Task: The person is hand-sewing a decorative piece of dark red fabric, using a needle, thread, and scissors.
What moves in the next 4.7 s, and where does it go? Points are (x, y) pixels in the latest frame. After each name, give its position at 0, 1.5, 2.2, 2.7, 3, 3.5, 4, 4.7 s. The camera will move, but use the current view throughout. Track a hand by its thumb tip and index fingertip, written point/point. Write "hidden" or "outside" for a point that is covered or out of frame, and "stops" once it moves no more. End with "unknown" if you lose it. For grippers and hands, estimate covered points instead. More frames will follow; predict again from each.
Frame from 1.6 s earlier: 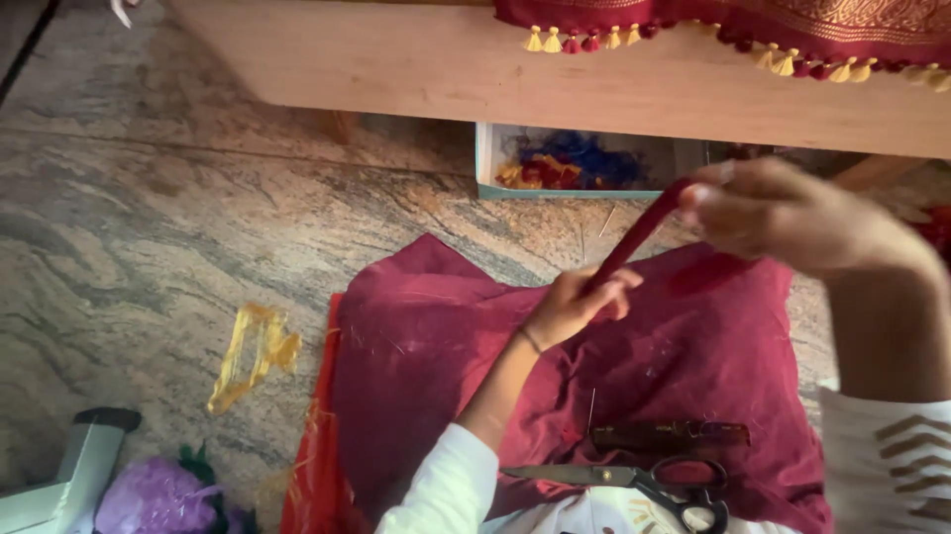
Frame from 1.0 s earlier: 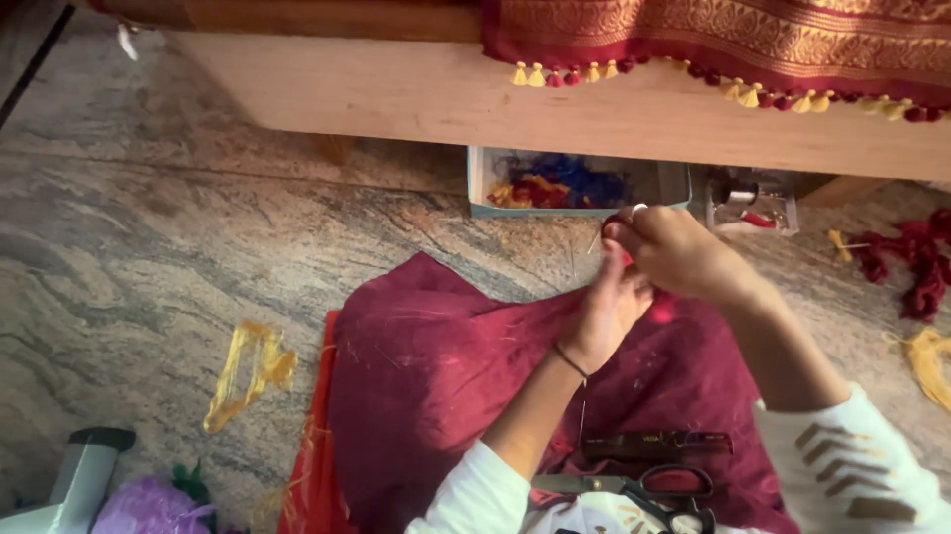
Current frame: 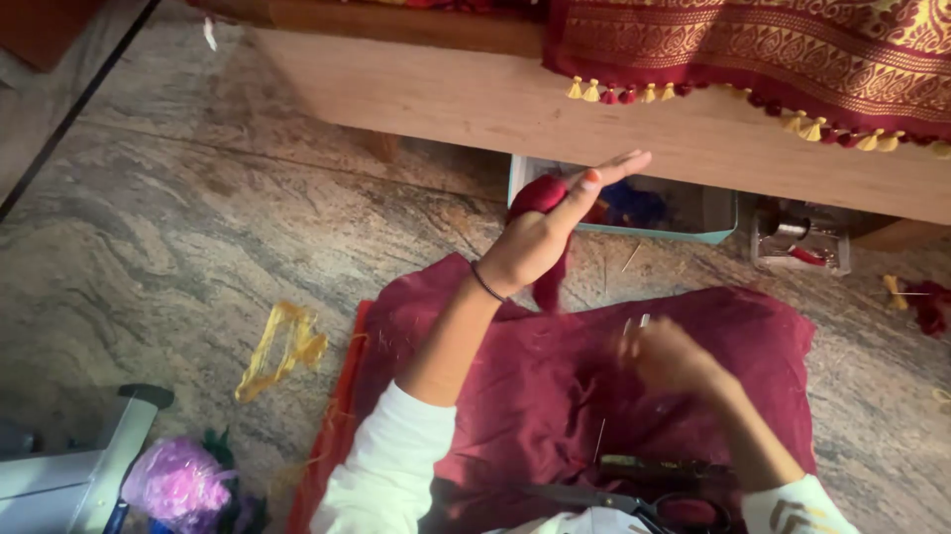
thick dark red thread skein: (541, 208) (522, 195) (502, 198) (502, 200) (495, 202) (497, 201) (501, 197) (506, 191)
left hand: (593, 178)/(643, 161) (556, 165)/(577, 155) (538, 166)/(560, 160) (539, 166)/(564, 161) (527, 169)/(564, 184) (535, 169)/(558, 168) (543, 173)/(563, 165) (549, 168)/(566, 156)
right hand: (634, 363)/(624, 359) (577, 243)/(575, 234) (554, 252)/(552, 242) (552, 250)/(545, 244) (564, 254)/(559, 250) (563, 256)/(554, 242) (568, 259)/(557, 242) (574, 248)/(569, 242)

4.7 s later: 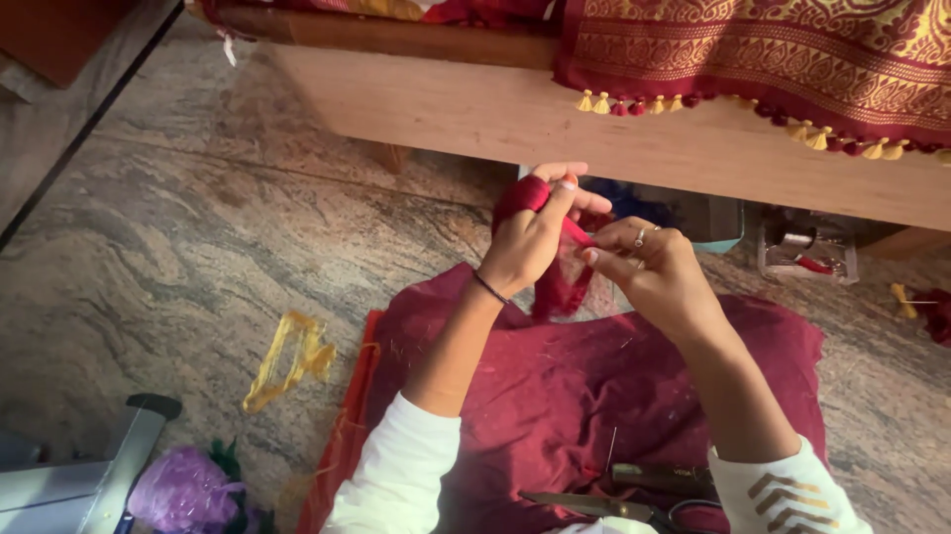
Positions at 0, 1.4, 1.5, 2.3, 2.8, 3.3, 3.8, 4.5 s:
thick dark red thread skein: (523, 205) (516, 212) (518, 215) (484, 227) (446, 227) (443, 234) (391, 244) (444, 276)
thin red thread strand: hidden (562, 287) (569, 303) (555, 342) (518, 333) (525, 271) (535, 295) (515, 307)
left hand: (565, 181)/(581, 170) (557, 188)/(592, 227) (567, 191)/(601, 236) (535, 202)/(573, 244) (500, 193)/(541, 223) (482, 189)/(508, 206) (403, 191)/(431, 200) (470, 226)/(493, 242)
right hand: (591, 259)/(585, 253) (568, 345)/(551, 340) (591, 397)/(558, 378) (593, 480)/(534, 429) (647, 409)/(658, 404) (555, 301)/(542, 306) (623, 348)/(615, 352) (529, 316)/(516, 329)

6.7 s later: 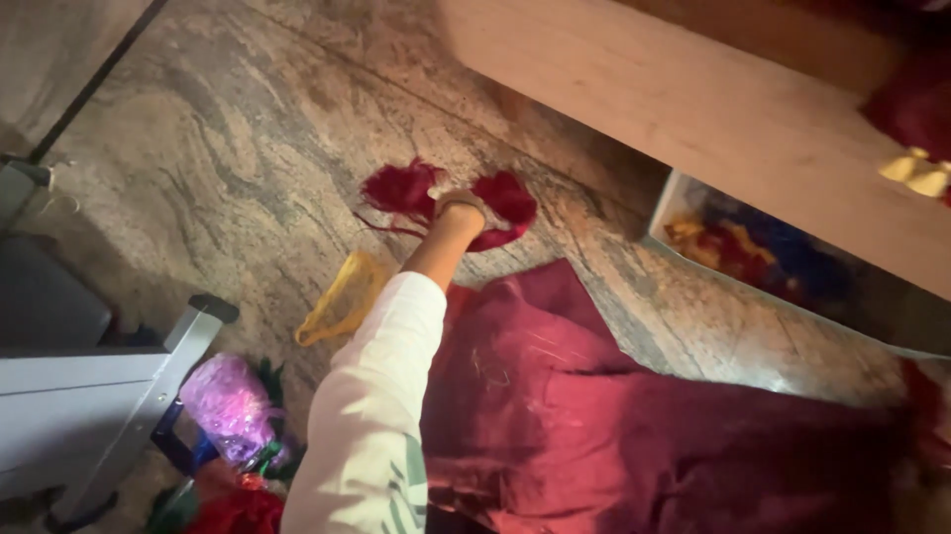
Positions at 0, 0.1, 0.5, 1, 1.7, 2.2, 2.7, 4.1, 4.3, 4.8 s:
thin red thread strand: hidden hidden (768, 446) (709, 457) (675, 428) (692, 486) (804, 525) outside outside (759, 509)
left hand: (479, 229)/(491, 206) (486, 208)/(482, 191) (761, 448)/(769, 438) (631, 369)/(615, 358) (734, 474)/(739, 471) (692, 423)/(685, 413) (765, 480)/(765, 472) (772, 523)/(782, 525) (752, 512)/(762, 513) (721, 488)/(731, 487)

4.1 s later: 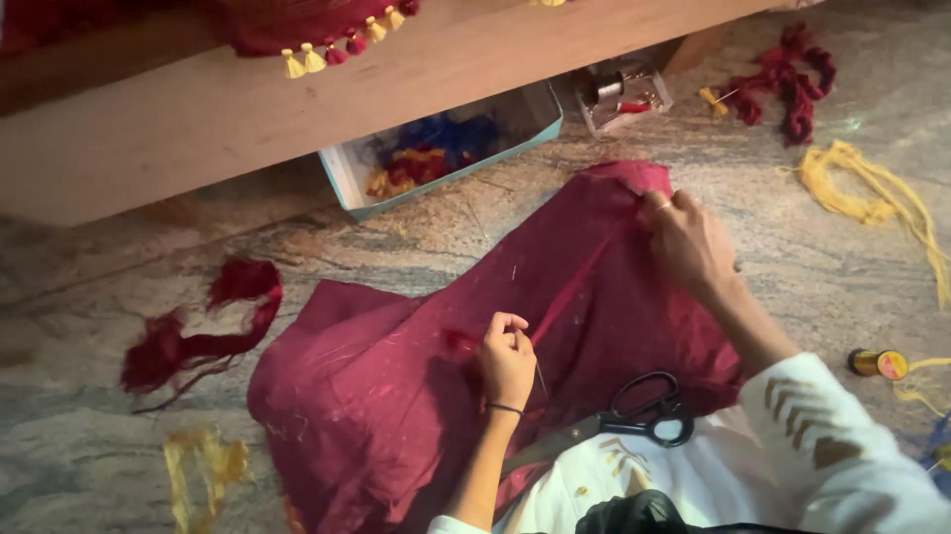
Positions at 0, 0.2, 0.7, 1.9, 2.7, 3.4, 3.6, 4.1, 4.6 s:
thin red thread strand: (547, 311) (554, 312) (519, 326) (370, 367) (305, 405) (306, 405) (311, 403) (310, 408) (315, 410)
dark brown comb: (691, 237) (694, 229) (648, 255) (549, 382) stops
sewing needle: (541, 378) (541, 378) (541, 378) (541, 378) (541, 378) (541, 378) (528, 369) (491, 342) (477, 304)
left hand: (517, 329)/(519, 326) (509, 335)/(510, 330) (495, 337)/(495, 332) (278, 365)/(268, 363) (414, 354)/(409, 354) (420, 358)/(417, 353) (414, 350)/(412, 344) (409, 347)/(411, 336) (406, 343)/(409, 336)
right hand: (656, 212)/(654, 195) (681, 210)/(681, 194) (642, 246)/(628, 236) (478, 337)/(475, 343) (442, 344)/(435, 345) (525, 358)/(525, 358) (552, 382)/(539, 386) (504, 349)/(492, 351) (477, 293)/(471, 282)

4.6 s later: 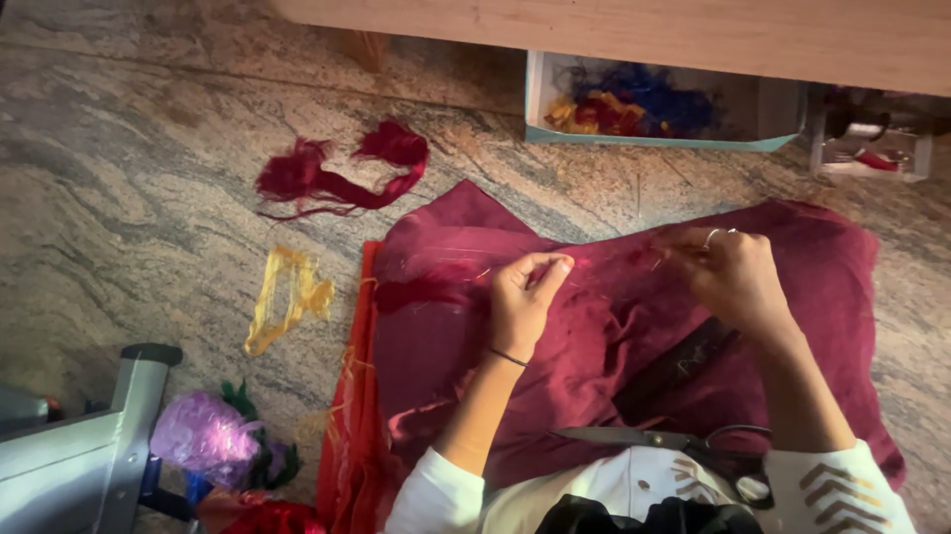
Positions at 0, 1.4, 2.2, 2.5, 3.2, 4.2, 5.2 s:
thin red thread strand: (453, 279) (608, 102) (510, 275) (499, 278) (477, 274) stops
sewing needle: (660, 261) (770, 239) (711, 222) (699, 244) (657, 234) (628, 291) (625, 296)
left hand: (565, 263)/(569, 258) (627, 102)/(623, 100) (669, 215)/(672, 212) (656, 235)/(659, 229) (632, 229)/(633, 225) (611, 243)/(613, 247) (622, 276)/(618, 244)
right hand: (666, 251)/(663, 238) (793, 249)/(793, 242) (713, 218)/(709, 220) (690, 241)/(695, 244) (668, 241)/(675, 246) (635, 253)/(632, 231) (627, 252)/(617, 258)

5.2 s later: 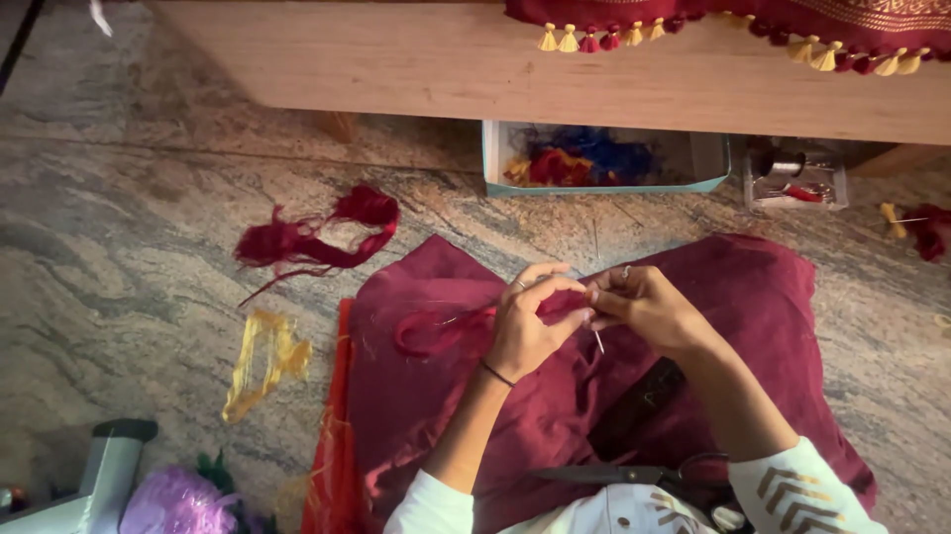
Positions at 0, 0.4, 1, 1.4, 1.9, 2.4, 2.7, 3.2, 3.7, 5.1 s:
thin red thread strand: (453, 326) (453, 324) (453, 326) (455, 324) (449, 325) (454, 319) (456, 320) (520, 300) (576, 334) (608, 312)
sewing needle: (597, 335) (592, 334) (593, 339) (604, 345) (601, 332) (595, 299) (595, 292) (705, 246) hidden (623, 419)
left hand: (587, 315)/(579, 286) (589, 307)/(580, 287) (581, 293)/(580, 286) (606, 332)/(590, 307) (605, 328)/(585, 311) (586, 293)/(579, 292) (553, 278)/(544, 267) (560, 325)/(541, 302) (568, 316)/(568, 313) (592, 253)/(631, 234)
right hand: (593, 293)/(585, 300) (597, 291)/(592, 298) (597, 296)/(590, 289) (602, 306)/(595, 307) (595, 304)/(593, 310) (603, 302)/(594, 301) (604, 306)/(593, 312) (708, 262)/(695, 260) (827, 289)/(824, 291) (624, 260)/(621, 244)

